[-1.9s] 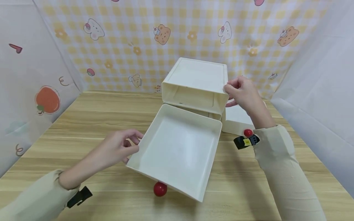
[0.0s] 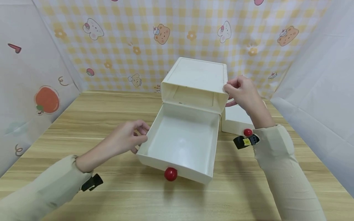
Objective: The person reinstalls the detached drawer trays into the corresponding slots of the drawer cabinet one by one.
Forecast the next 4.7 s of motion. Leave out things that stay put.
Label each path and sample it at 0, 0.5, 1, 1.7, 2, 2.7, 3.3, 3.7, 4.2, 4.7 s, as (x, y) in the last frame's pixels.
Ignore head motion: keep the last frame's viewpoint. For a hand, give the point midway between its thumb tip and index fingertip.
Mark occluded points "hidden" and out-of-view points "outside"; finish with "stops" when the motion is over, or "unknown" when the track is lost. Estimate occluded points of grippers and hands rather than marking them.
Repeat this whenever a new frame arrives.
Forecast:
cream drawer tray with red knob: (180, 141) (183, 135) (186, 129) (188, 125) stops
left hand: (145, 135) (149, 129) (154, 120) (160, 111) (160, 111) (153, 108) (165, 134) (175, 153) (178, 157) (178, 155)

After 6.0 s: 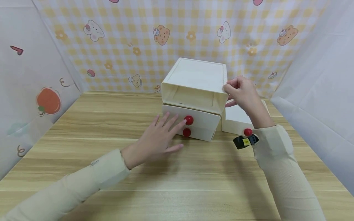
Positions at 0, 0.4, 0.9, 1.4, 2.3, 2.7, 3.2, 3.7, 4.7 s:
right hand: (223, 86) (224, 86) (224, 86) (224, 86) (224, 85) (221, 83) (218, 80) (216, 76) (217, 75)

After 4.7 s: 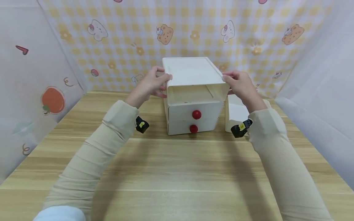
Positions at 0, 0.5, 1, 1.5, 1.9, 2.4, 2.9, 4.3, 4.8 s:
cream drawer tray with red knob: (240, 113) (240, 113) (240, 113) (240, 113) (250, 117) (249, 117) (253, 117) (277, 132) (271, 132)
right hand: (221, 75) (234, 75) (267, 102) (277, 120) (277, 122) (277, 124) (282, 123) (317, 135) unknown

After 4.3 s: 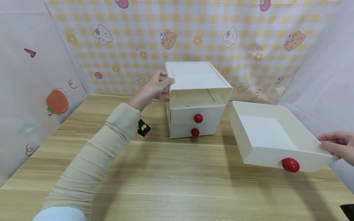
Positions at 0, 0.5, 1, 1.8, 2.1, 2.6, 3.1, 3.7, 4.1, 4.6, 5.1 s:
cream drawer tray with red knob: (278, 136) (268, 135) (251, 133) (224, 132) (219, 127) (211, 118) (207, 113) (206, 109) stops

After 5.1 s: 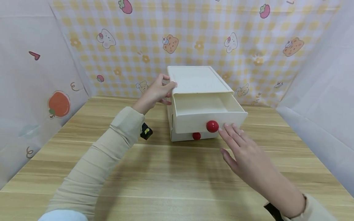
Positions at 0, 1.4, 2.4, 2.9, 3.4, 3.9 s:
cream drawer cabinet: (197, 91) (197, 91) (197, 91) (200, 101) (197, 100) (193, 98)
cream drawer tray with red knob: (208, 112) (203, 104) (200, 101) stops
left hand: (172, 81) (171, 81) (169, 82) (173, 99) (169, 98) (165, 97)
right hand: (220, 140) (211, 120) (227, 111) (224, 106) (220, 108) (215, 108)

